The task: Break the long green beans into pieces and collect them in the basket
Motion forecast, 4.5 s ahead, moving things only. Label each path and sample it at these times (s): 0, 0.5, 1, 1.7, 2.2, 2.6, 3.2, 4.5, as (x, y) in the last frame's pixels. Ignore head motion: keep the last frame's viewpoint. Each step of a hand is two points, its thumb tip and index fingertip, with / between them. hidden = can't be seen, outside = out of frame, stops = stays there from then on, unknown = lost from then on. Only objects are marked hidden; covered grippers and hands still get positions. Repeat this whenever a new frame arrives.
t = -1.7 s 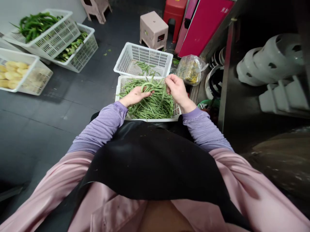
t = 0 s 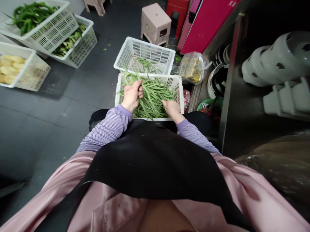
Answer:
bunch of long green beans: (140, 89) (141, 90) (140, 92) (153, 98) (149, 95) (154, 100) (147, 95) (149, 91)
left hand: (144, 76)/(141, 84) (147, 84)/(141, 87) (146, 82)/(140, 85) (154, 101)/(148, 101) (155, 99)/(148, 101) (159, 108)/(154, 106) (147, 91)/(146, 97) (153, 92)/(148, 94)
right hand: (161, 101)/(163, 107) (152, 102)/(153, 109) (155, 107)/(155, 111) (171, 96)/(173, 100) (159, 96)/(163, 104) (153, 102)/(156, 108) (151, 98)/(156, 102) (161, 97)/(163, 103)

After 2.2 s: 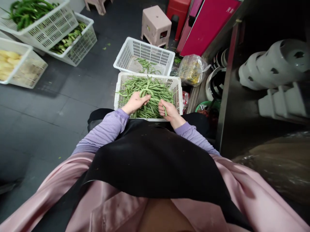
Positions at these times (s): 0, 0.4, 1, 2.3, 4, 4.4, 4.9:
bunch of long green beans: (149, 95) (154, 100) (147, 95) (149, 91) (150, 100) (138, 95) (133, 96)
left hand: (155, 99)/(148, 101) (158, 108)/(154, 106) (147, 91)/(146, 97) (153, 92)/(148, 94) unknown
right hand: (158, 96)/(163, 104) (152, 102)/(155, 108) (151, 98)/(156, 102) (160, 97)/(163, 104) (150, 91)/(153, 102) (157, 92)/(161, 95) (138, 99)/(141, 105)

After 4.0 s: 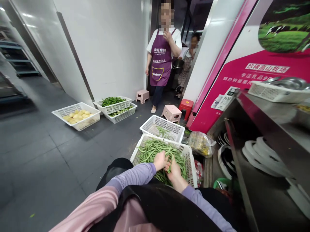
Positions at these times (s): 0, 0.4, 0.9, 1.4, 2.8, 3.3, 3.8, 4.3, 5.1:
bunch of long green beans: (168, 159) (159, 153) (157, 152) (158, 155) (164, 152) (168, 157) (172, 160) (167, 156) (174, 161)
right hand: (169, 151)/(170, 161) (175, 154)/(178, 157) (160, 155)/(161, 161) (172, 163)/(177, 177) (177, 158)/(179, 168) (173, 158)/(173, 168) (181, 159)/(182, 166) (171, 156)/(172, 165) (179, 166)/(181, 168)

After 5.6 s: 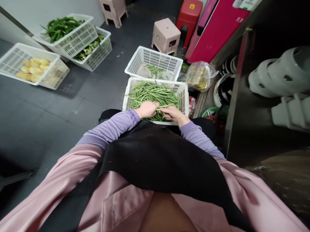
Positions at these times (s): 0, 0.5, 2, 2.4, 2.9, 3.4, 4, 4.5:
bunch of long green beans: (160, 108) (155, 104) (161, 107) (158, 105) (152, 101) (154, 101) (159, 107) (163, 117)
left hand: (154, 111)/(156, 108) (148, 92)/(147, 99) (159, 108)/(157, 110) (156, 96)/(150, 101) (152, 80)/(154, 91) (154, 91)/(156, 98) (155, 95)/(157, 98) (161, 111)/(159, 114)
right hand: (159, 110)/(161, 112) (166, 110)/(167, 109) (161, 103)/(162, 109) (159, 104)/(162, 107) (152, 111)/(156, 112) (169, 100)/(173, 105) (157, 104)/(160, 108) (158, 110)/(160, 114)

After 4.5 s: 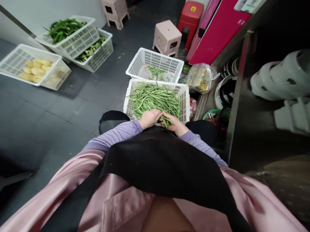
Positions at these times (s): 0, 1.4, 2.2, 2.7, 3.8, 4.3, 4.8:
bunch of long green beans: hidden hidden (163, 102) (163, 98) (153, 102) (145, 91) (160, 104)
left hand: (163, 113)/(160, 116) (149, 110)/(149, 109) (172, 100)/(169, 104) (168, 99)/(169, 104) (161, 103)/(157, 106) (157, 91)/(152, 95) (165, 114)/(161, 113)
right hand: (159, 112)/(161, 116) (162, 113)/(164, 108) (163, 112)/(164, 114) (162, 111)/(163, 118) (163, 101)/(165, 98) (156, 103)/(161, 109) (161, 111)/(163, 111)

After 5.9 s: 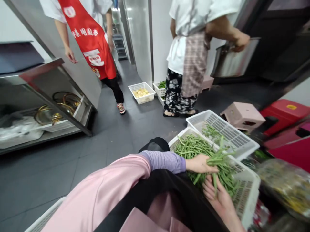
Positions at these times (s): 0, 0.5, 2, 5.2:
bunch of long green beans: (216, 162) (203, 150) (204, 143) (203, 149)
left hand: (221, 175)/(215, 172) (214, 157)/(204, 157) (211, 144)/(207, 144) (209, 146)/(203, 146)
right hand: (214, 174)/(209, 182) (207, 170)/(209, 182) (219, 161)/(220, 172) unknown

